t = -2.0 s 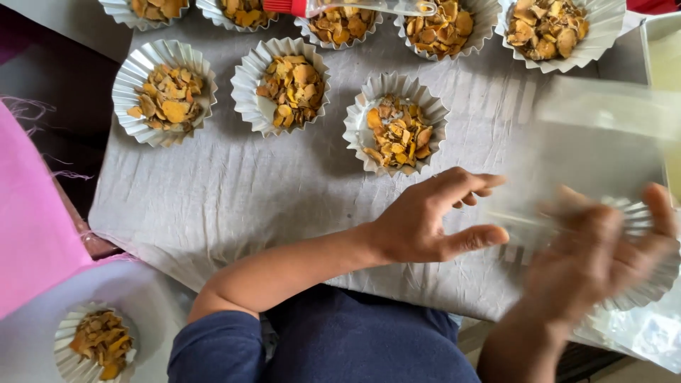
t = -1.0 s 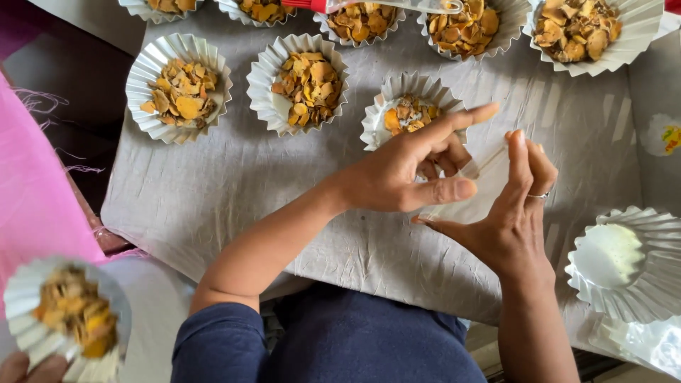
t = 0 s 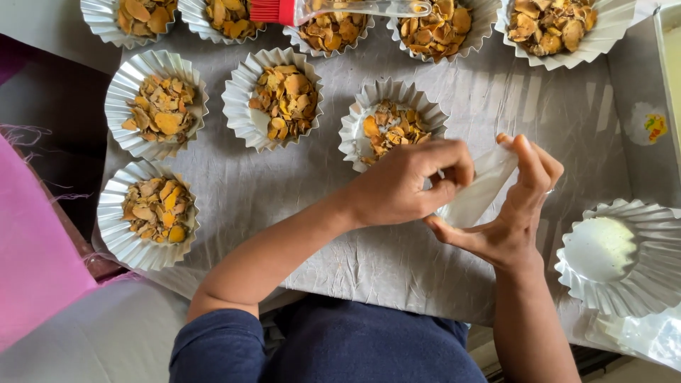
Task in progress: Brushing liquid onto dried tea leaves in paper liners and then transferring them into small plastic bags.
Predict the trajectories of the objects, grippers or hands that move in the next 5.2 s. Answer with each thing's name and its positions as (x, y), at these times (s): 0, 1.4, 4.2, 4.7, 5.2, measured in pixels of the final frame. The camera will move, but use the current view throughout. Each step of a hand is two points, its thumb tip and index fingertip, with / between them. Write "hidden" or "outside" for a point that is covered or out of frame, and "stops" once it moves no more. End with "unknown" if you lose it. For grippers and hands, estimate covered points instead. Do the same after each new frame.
small clear plastic bag: (479, 183) (464, 207) hidden hidden hidden
fluted silver liner: (619, 257) (619, 257) (610, 264) (283, 307) (126, 353)
left hand: (463, 183)/(464, 181) (400, 196)/(415, 176) (534, 267)/(541, 282) (235, 313)/(236, 318) unknown
right hand: (429, 216)/(518, 143) (435, 228)/(490, 177) unknown

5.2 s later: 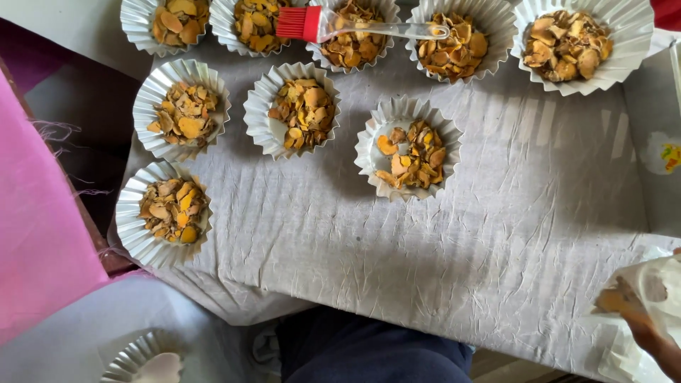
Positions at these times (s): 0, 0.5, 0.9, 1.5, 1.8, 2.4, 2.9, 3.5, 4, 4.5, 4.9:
small clear plastic bag: hidden (617, 259) (555, 220) (495, 164) (489, 159) (474, 153) (480, 154) (508, 166) (534, 148) (528, 157) (543, 158)
fluted silver liner: (409, 147) (409, 147) (409, 147) (409, 147) (409, 147) (409, 147) (409, 147) (409, 147) (417, 144) (426, 144) (449, 149)
bunch of dried orange-brown tea pieces: (412, 155) (412, 155) (412, 155) (437, 143) (428, 133) (433, 129) (471, 143) (488, 158) (516, 146) (523, 155) (538, 156)

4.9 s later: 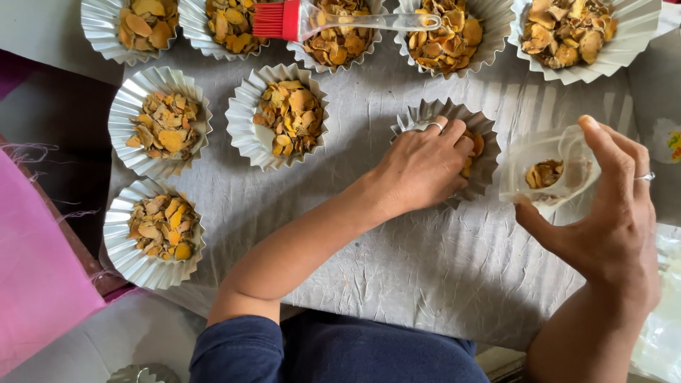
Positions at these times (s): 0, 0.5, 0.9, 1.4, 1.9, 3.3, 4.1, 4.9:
small clear plastic bag: (547, 167) (532, 165) (525, 171) (518, 175) (593, 156) (492, 168) (540, 151) (531, 154)
fluted silver liner: (446, 152) (447, 156) (434, 159) stops
bunch of dried orange-brown tea pieces: (544, 173) (530, 171) (530, 176) (510, 170) (579, 157) (486, 168) (528, 158) (525, 161)
left hand: (444, 162)/(452, 157) (436, 154)/(450, 151) (460, 150)/(473, 140) (486, 170)/(526, 145) (451, 152)/(476, 150) (452, 170)/(451, 174) (395, 170)/(420, 152) (395, 169)/(423, 153)
right hand: (520, 201)/(587, 126) (509, 192)/(566, 125) (475, 202)/(562, 123) (473, 189)/(553, 129) (541, 192)/(650, 115) (455, 193)/(528, 140) (499, 188)/(592, 120) (494, 188)/(589, 122)

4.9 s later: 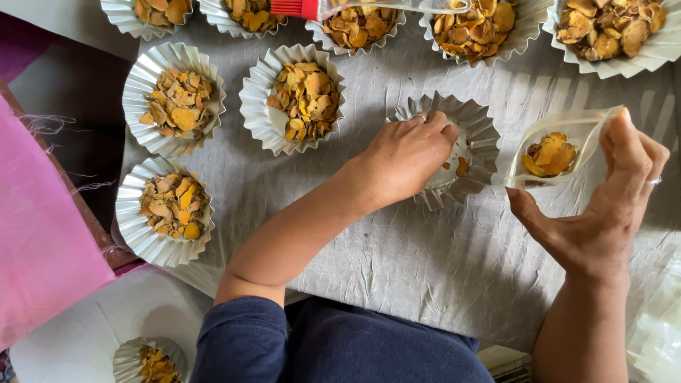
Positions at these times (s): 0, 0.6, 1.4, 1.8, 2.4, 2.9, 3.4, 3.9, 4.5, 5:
small clear plastic bag: (557, 149) (543, 153) (525, 157) (607, 143) (579, 145) (575, 146) (565, 149) (537, 158) (545, 157) (543, 156)
bunch of dried orange-brown tea pieces: (549, 155) (538, 158) (512, 159) (597, 150) (569, 152) (566, 153) (556, 156) (529, 163) (540, 161) (537, 160)
left hand: (408, 158)/(439, 143) (428, 170)/(444, 152) (510, 178)/(509, 156) (449, 145)/(471, 141) (420, 157)/(451, 136) (424, 146)/(458, 144) (431, 162)/(443, 166) (492, 162)/(514, 154) (417, 157)/(448, 146) (417, 158)/(439, 161)
right hand: (513, 183)/(625, 117) (504, 188)/(605, 118) (491, 182)/(570, 128) (549, 180)/outside (525, 176)/(651, 119) (523, 180)/(643, 121) (520, 179)/(637, 122) (500, 189)/(596, 128) (512, 187)/(612, 128) (512, 184)/(608, 127)

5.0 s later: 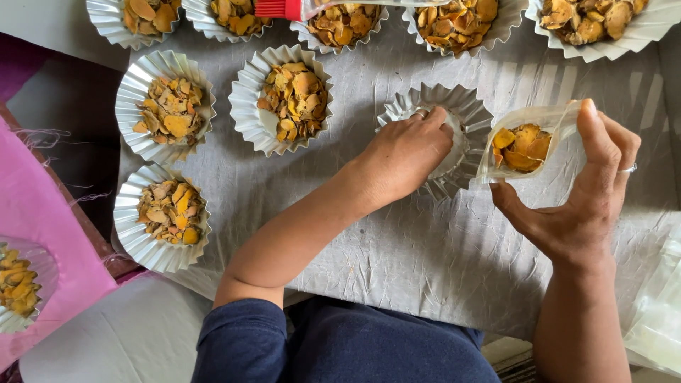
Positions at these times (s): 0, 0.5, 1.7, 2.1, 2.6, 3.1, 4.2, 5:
small clear plastic bag: (527, 143) (528, 143) (523, 142) (529, 142) (509, 148) (517, 143) stops
bunch of dried orange-brown tea pieces: (521, 147) (524, 148) (520, 148) (523, 147) (503, 152) (512, 148) (511, 152) (512, 146)
left hand: (407, 152)/(429, 154) (401, 142)/(427, 147) (432, 145)/(442, 147) (423, 127)/(450, 117) (473, 134)/(473, 109) (405, 150)/(424, 150) (455, 131)/(451, 134) (422, 131)/(425, 145)
right hand: (499, 173)/(587, 110) (500, 172)/(591, 110) (494, 176)/(587, 108) (496, 173)/(587, 108) (485, 177)/(567, 113) (490, 172)/(577, 109) (489, 175)/(577, 112) (488, 173)/(582, 109)

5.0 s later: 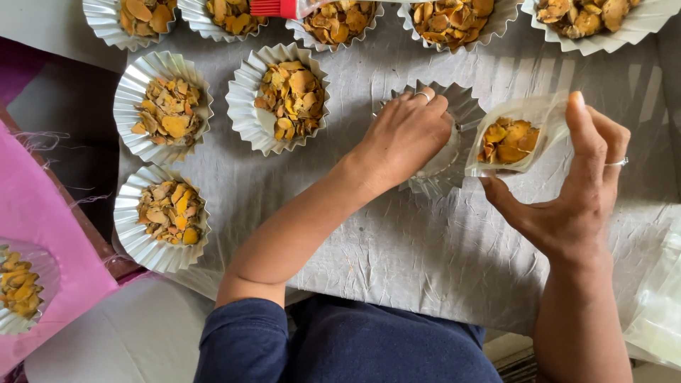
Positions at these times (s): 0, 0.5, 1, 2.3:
small clear plastic bag: (515, 136) (508, 145) (500, 161) (499, 189)
bunch of dried orange-brown tea pieces: (509, 140) (499, 151) (489, 161) (485, 209)
left hand: (419, 127)/(423, 142) (483, 138)/(476, 136) (474, 188)/(482, 168) (477, 206)/(461, 194)
right hand: (485, 168)/(577, 102) (470, 176)/(553, 110) (478, 199)/(557, 117) (528, 175)/(521, 160)

